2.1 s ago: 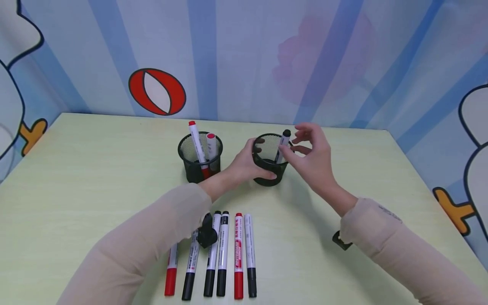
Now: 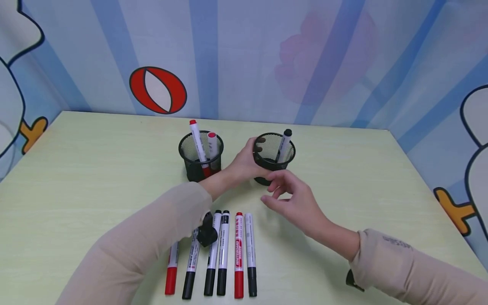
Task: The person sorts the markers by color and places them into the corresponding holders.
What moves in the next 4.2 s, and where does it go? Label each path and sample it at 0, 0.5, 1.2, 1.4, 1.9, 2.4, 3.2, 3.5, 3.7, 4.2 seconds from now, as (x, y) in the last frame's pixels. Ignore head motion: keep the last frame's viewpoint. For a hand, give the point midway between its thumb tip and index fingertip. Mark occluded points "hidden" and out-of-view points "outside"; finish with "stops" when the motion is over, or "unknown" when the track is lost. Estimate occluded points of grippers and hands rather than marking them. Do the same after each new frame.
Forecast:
white marker with black cap: (250, 255) (250, 255) (250, 255) (250, 255) (250, 255) (251, 255) (261, 254) (263, 254) (264, 252) (266, 246)
right hand: (263, 186) (259, 197) (253, 207) (252, 210) (247, 216) (247, 219) (253, 218) (255, 218) (257, 216) (260, 210)

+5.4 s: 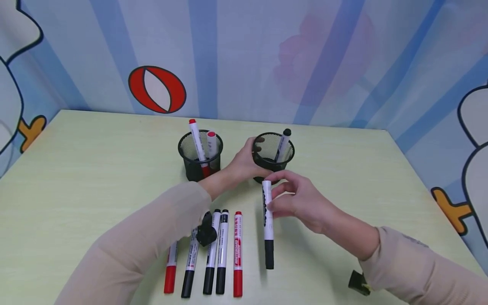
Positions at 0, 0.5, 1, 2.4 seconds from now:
white marker with black cap: (268, 225) (271, 211) (280, 189) (304, 130)
right hand: (265, 190) (271, 178) (281, 160) (311, 114)

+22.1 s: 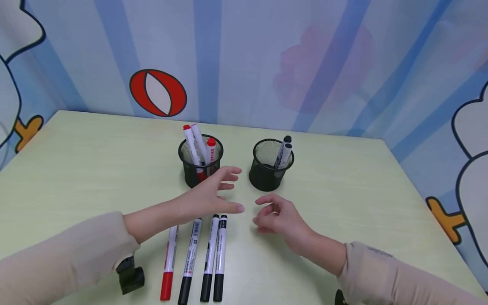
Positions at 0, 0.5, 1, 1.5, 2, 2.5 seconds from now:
left hand: (242, 185) (253, 169) (258, 167) (259, 166) (261, 164) (263, 162)
right hand: (254, 206) (242, 214) (234, 219) (225, 216) (223, 216) (221, 217)

